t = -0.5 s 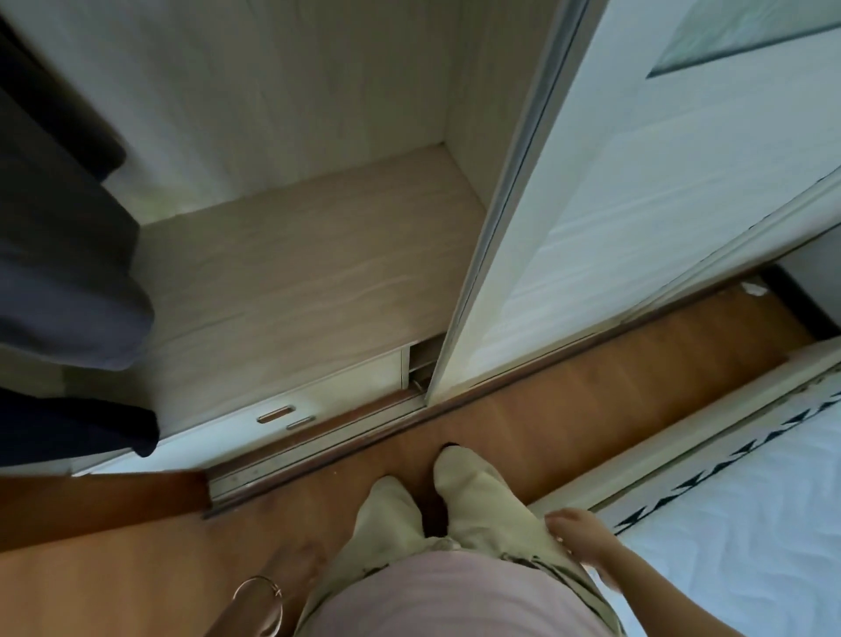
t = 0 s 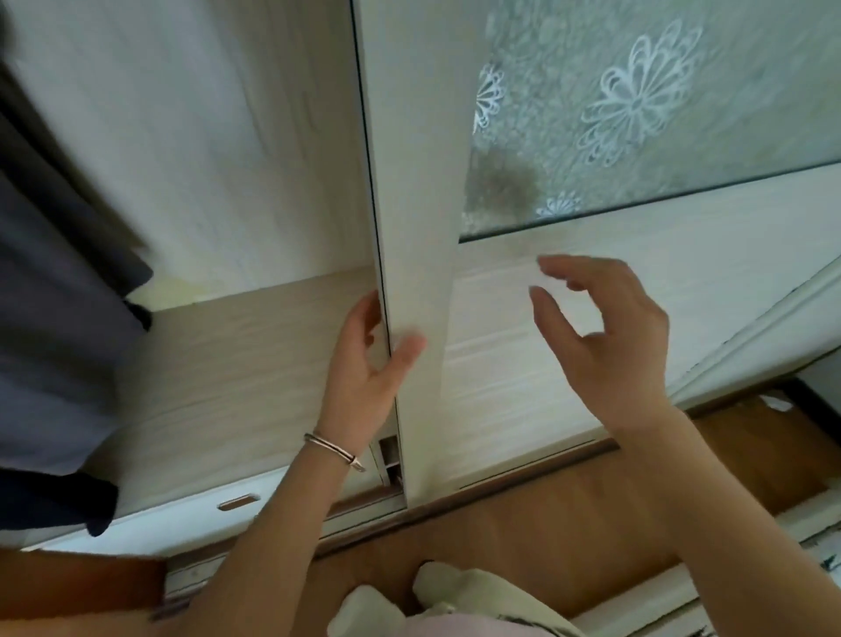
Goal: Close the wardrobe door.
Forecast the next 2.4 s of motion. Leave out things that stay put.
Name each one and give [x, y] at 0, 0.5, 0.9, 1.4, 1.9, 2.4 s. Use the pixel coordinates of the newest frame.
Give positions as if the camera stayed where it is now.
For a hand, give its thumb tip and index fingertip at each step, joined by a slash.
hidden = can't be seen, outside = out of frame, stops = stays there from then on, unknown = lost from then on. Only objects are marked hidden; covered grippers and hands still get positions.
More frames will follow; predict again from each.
white sliding wardrobe door with floral glass panel: [624, 217] [584, 196] [446, 186] [150, 182] outside outside
left hand: [431, 337]/[397, 291] [404, 322]/[388, 292] [236, 371]/[219, 345] outside outside outside
right hand: [532, 285]/[536, 256] [391, 201]/[423, 92] [138, 224]/[118, 139] outside outside outside

